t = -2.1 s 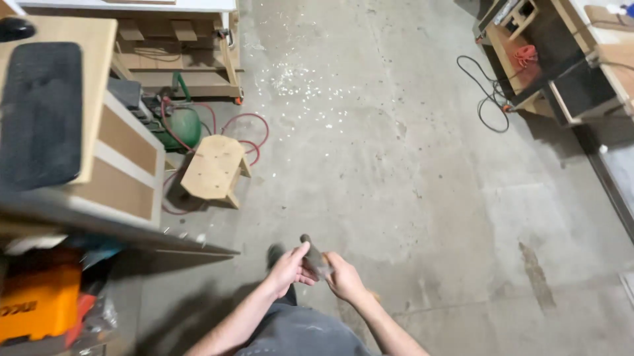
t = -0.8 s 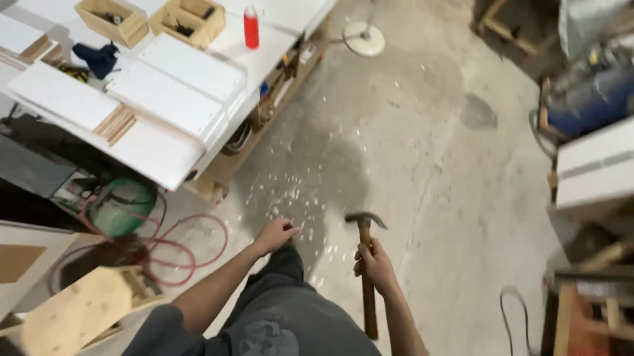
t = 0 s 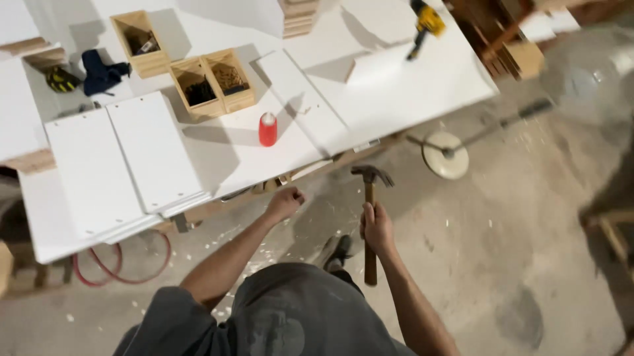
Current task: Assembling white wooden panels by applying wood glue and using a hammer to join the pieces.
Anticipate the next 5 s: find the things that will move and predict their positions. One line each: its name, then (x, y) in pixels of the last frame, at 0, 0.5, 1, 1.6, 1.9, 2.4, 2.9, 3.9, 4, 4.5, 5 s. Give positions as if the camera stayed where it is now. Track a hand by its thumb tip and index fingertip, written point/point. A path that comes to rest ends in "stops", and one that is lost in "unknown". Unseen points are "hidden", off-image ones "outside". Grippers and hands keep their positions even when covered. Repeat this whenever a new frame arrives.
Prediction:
claw hammer with wooden handle: (371, 218) (357, 123) (338, 109) (343, 105) stops
left hand: (304, 197)/(302, 196) (318, 140)/(309, 129) (331, 125)/(318, 115) (329, 125)/(318, 115) (329, 124)/(318, 115) (330, 123)/(318, 115) (329, 124)/(318, 114) (329, 123)/(318, 116) (329, 122)/(318, 115) (337, 119)/(320, 109) (339, 120)/(319, 109)
right hand: (367, 202)/(364, 210) (351, 118)/(352, 123) (332, 108)/(335, 111) (337, 107)/(342, 110) (337, 106)/(341, 109) (333, 107)/(338, 109) (334, 106)/(337, 106) (337, 104)/(339, 106) (338, 103)/(340, 107) (342, 96)/(342, 106) (338, 101)/(340, 110)

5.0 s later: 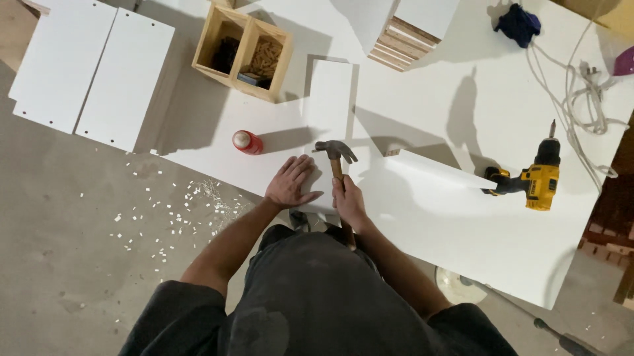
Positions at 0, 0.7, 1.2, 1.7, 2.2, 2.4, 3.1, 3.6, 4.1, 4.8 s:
claw hammer with wooden handle: (341, 185) (340, 184) (340, 184) (342, 180) (343, 179) (345, 177) (393, 203) (396, 208) stops
red glue bottle: (248, 142) (248, 142) (248, 142) (248, 142) (248, 142) (248, 142) (248, 142) (248, 142) (246, 142) (372, 130)
left hand: (322, 194)/(314, 166) (321, 194)/(313, 167) (320, 193)/(313, 168) (321, 194)/(313, 167) (320, 194)/(313, 167) (321, 194)/(314, 167) (304, 179)/(300, 165) (220, 122)/(217, 119) (240, 159)/(253, 127) (301, 184)/(303, 170)
right hand: (335, 178)/(333, 185) (330, 177)/(335, 182) (329, 176)/(335, 181) (330, 178)/(336, 181) (328, 177)/(335, 179) (331, 178)/(338, 177) (387, 207)/(392, 196) (384, 209)/(391, 198) (339, 193)/(338, 201) (339, 133)/(373, 115)

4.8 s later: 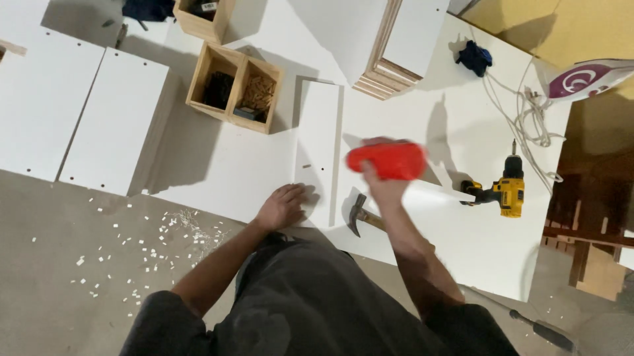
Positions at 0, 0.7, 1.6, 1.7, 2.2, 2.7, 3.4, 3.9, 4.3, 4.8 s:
red glue bottle: (386, 160) (358, 158) (357, 153) (357, 153) (356, 153) (359, 153) (219, 162) (216, 155) stops
left hand: (306, 210)/(307, 196) (309, 212)/(310, 197) (311, 211)/(312, 197) (311, 211)/(313, 196) (311, 211)/(313, 197) (305, 208)/(310, 195) (238, 164)/(218, 147) (235, 164)/(203, 145) (291, 209)/(289, 205) (318, 208)/(320, 199)
right hand: (356, 165)/(387, 147) (346, 154)/(359, 150) (349, 145)/(361, 148) (350, 146)/(361, 148) (348, 146)/(359, 148) (347, 149)/(359, 148) (258, 99)/(262, 103) (257, 89)/(262, 92) (330, 167)/(330, 165) (331, 171)/(332, 170)

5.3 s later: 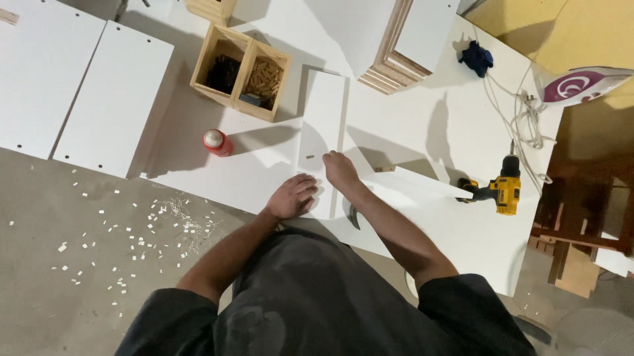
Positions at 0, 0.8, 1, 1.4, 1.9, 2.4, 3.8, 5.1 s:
claw hammer with wooden handle: (384, 225) (367, 210) (351, 195) (351, 192) (351, 190) (351, 189) (401, 245) (400, 242)
small wooden dowel: (324, 158) (348, 151) stops
left hand: (315, 199)/(318, 189) (323, 194)/(328, 184) (324, 195)/(328, 184) (326, 194)/(329, 182) (326, 194)/(331, 182) (326, 195)/(330, 183) (318, 206)/(323, 187) (375, 126)/(356, 96)
right hand: (331, 162)/(331, 166) (356, 201)/(362, 203) (344, 182)/(349, 189) (343, 178)/(348, 185) (343, 178)/(348, 183) (341, 175)/(346, 179) (389, 234)/(397, 227) (429, 187)/(433, 175)

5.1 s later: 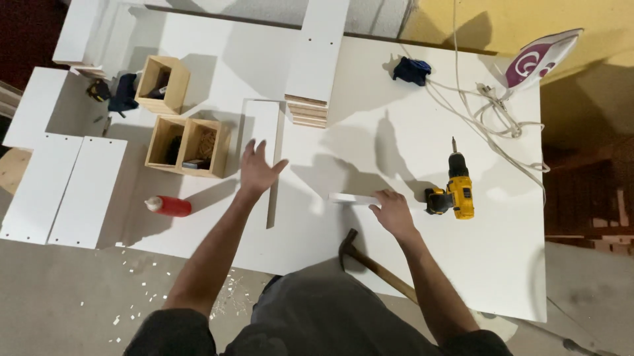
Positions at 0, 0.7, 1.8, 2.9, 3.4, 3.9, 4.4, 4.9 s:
long white panel with two holes: (319, 43) (319, 35) (295, 152) (396, 199) (416, 214) (382, 204) (292, 195) (303, 198)
short white panel: (371, 201) (368, 199) (355, 200) (355, 200) (355, 200) (355, 200) (355, 200) (376, 199)
stack of white panels: (315, 64) (315, 64) (315, 64) (315, 63) (317, 57) (313, 61) (312, 77) (312, 77)
left hand: (286, 162)/(263, 142) (335, 81)/(302, 61) (284, 238)/(258, 207) (308, 131)/(295, 119) (308, 120)/(301, 114) (311, 122)/(290, 111) (282, 229)/(272, 232) (286, 238)/(291, 228)
right hand: (371, 207)/(374, 194) (373, 207)/(375, 194) (287, 216)/(301, 205) (355, 254)/(366, 242) (379, 262)/(389, 252) (358, 253)/(367, 244) (297, 239)/(304, 229) (380, 206)/(389, 198)

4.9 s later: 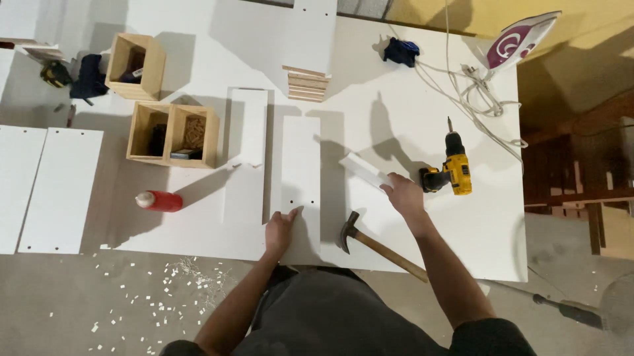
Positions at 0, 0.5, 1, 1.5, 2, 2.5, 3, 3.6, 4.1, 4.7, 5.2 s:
red glue bottle: (160, 202) (160, 202) (160, 202) (160, 202) (160, 202) (160, 202) (202, 203) (348, 185) (335, 183) (339, 177) (338, 177)
short white panel: (378, 178) (393, 179) (393, 179) (391, 186) stops
left hand: (288, 224)/(292, 214) (299, 201)/(291, 204) (300, 201)/(280, 201) (201, 159)/(200, 160) (204, 132)/(204, 138) (225, 180)/(223, 175) (198, 251)/(208, 250) (320, 231)/(318, 237) (303, 227)/(304, 216) (303, 222)/(303, 212) (303, 220)/(305, 208)
right hand: (381, 185)/(389, 177) (393, 185)/(405, 180) (394, 187)/(405, 182) (339, 203)/(344, 193) (289, 238)/(290, 229) (200, 228)/(201, 212) (202, 227)/(205, 198) (322, 192)/(348, 173) (318, 186)/(335, 179) (328, 171)/(339, 171) (327, 171)/(338, 170)

